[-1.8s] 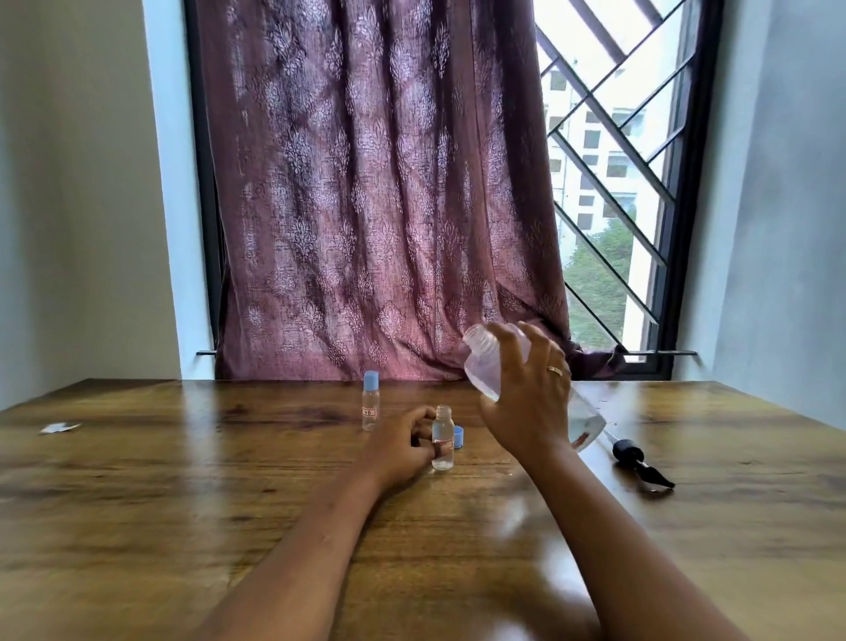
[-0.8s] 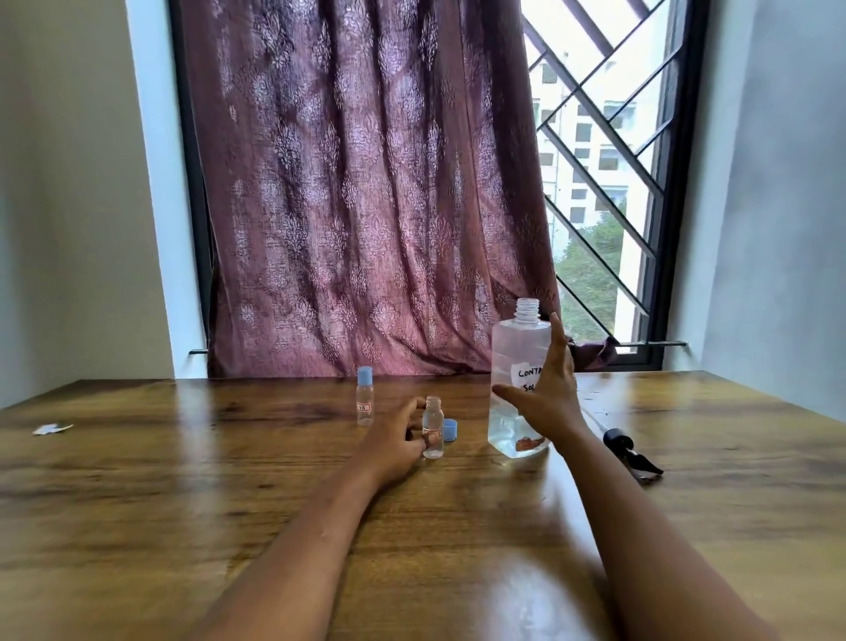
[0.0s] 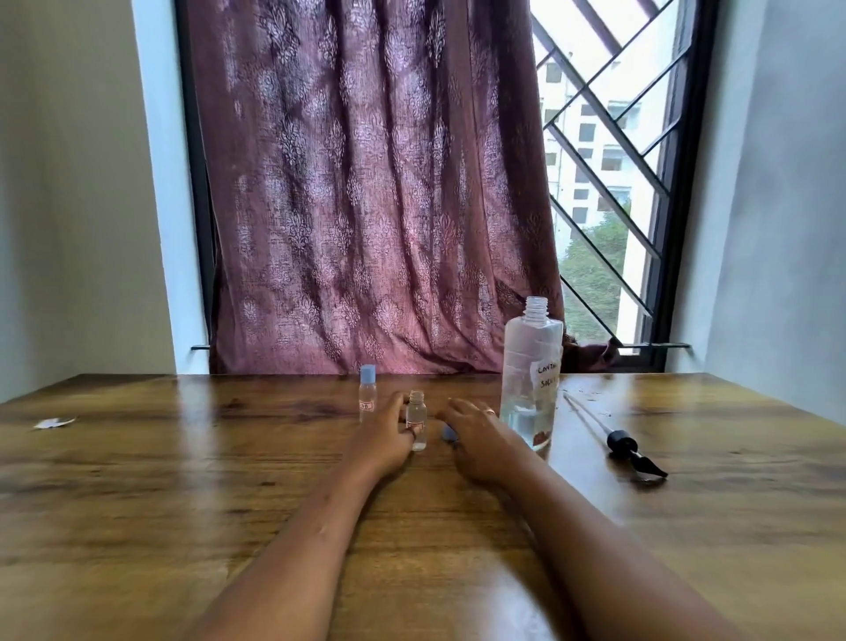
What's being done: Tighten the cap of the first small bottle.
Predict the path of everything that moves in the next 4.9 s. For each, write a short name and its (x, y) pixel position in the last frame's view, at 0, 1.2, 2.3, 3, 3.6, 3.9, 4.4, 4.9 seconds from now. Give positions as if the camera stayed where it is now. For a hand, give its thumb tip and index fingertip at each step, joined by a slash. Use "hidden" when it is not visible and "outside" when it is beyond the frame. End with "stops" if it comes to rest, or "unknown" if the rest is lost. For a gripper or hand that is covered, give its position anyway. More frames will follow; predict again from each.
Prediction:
small clear bottle: (416, 423) (436, 433) (440, 437) (441, 437) (443, 437) (442, 437) (435, 435) (420, 403)
small blue cap: (448, 432) (439, 390) (441, 398) (441, 400) (447, 401) (447, 401) (435, 400) (421, 375)
left hand: (419, 428)/(415, 397) (444, 430)/(442, 410) (449, 433)/(448, 404) (449, 434)/(446, 407) (452, 434)/(447, 399) (454, 438)/(447, 398) (425, 451)/(433, 419) (361, 404)/(353, 389)
right hand: (457, 439)/(437, 411) (438, 396)/(443, 387) (436, 411)/(434, 390) (452, 363)/(444, 389) (438, 413)/(431, 389) (435, 412)/(445, 388) (424, 435)/(431, 408) (407, 407)/(418, 390)

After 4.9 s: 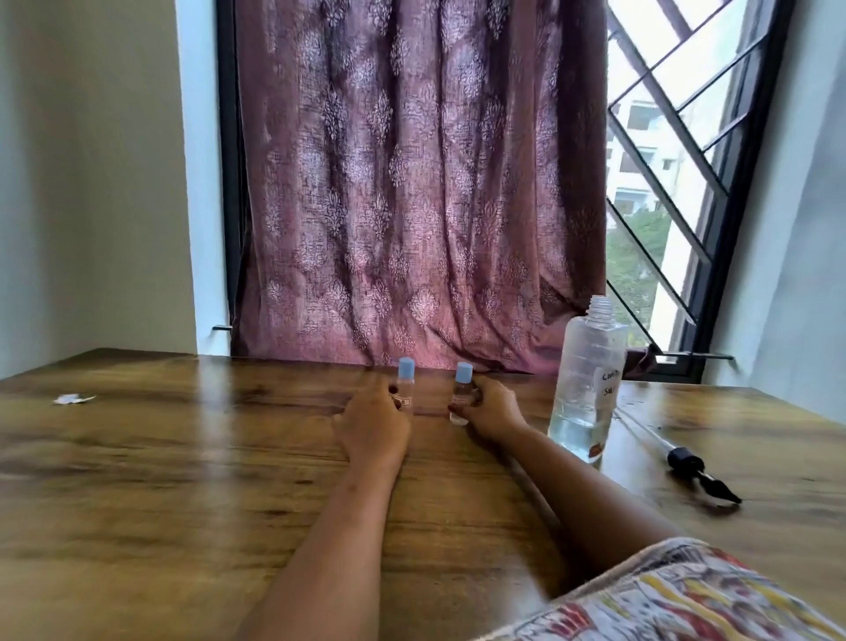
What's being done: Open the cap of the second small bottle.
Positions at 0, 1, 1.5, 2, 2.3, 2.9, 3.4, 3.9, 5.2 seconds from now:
small clear bottle: (404, 398) (416, 403) (489, 438) (494, 441) stops
small blue cap: (406, 369) (414, 371) (489, 394) (497, 397) (502, 400) (502, 408) (502, 397) (500, 409) (504, 396)
left hand: (402, 400)/(392, 383) (411, 396)/(395, 389) (508, 433)/(490, 402) (506, 436)/(507, 412) (509, 435)/(511, 419) (504, 435)/(505, 415) (500, 437)/(503, 412) (501, 436)/(501, 419) (501, 438)/(507, 410)
right hand: (448, 406)/(458, 388) (402, 382)/(409, 359) (470, 402)/(483, 395) (477, 409)/(491, 403) (492, 414)/(488, 402) (495, 399)/(485, 391) (491, 398)/(489, 394) (484, 393)/(501, 391) (492, 406)/(490, 397)

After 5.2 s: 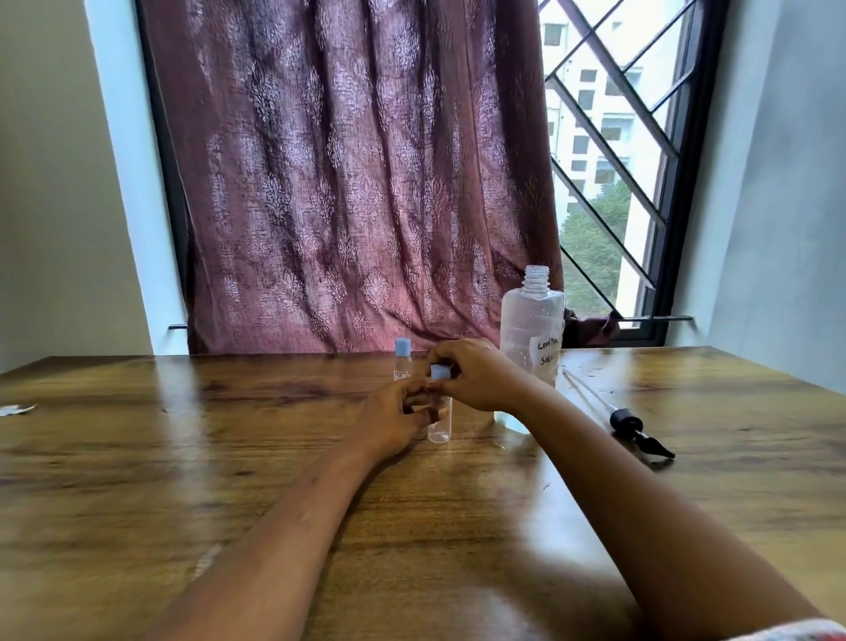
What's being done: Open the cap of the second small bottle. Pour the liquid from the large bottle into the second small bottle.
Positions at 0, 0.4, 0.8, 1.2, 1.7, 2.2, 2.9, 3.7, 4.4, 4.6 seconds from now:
small blue cap: (440, 373) (440, 371) (451, 326) (455, 319) (410, 346) (398, 417) (403, 409) hidden hidden hidden
left hand: (444, 414)/(447, 387) (442, 413)/(447, 388) (443, 414)/(447, 392) (454, 391)/(440, 366) (422, 361)/(414, 338) (406, 430)/(399, 413) (450, 427)/(427, 354) (447, 405)/(437, 379) stops
right hand: (431, 384)/(430, 375) (423, 378)/(431, 373) (433, 334)/(430, 328) (442, 325)/(441, 311) (419, 340)/(416, 338) (418, 409)/(422, 381) (442, 321)/(453, 308) (482, 341)/(522, 278) (490, 389)/(472, 324) (501, 393)/(465, 332)

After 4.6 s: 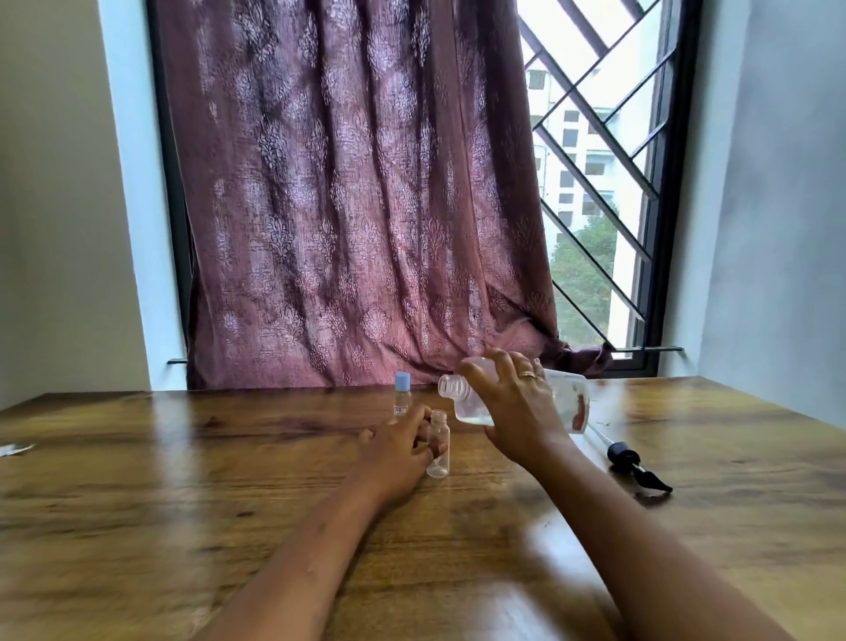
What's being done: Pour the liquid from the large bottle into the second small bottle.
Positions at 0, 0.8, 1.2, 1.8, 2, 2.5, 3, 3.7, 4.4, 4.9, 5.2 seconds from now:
right hand: (500, 429)/(464, 370) (511, 433)/(456, 385) (514, 426)/(459, 383) stops

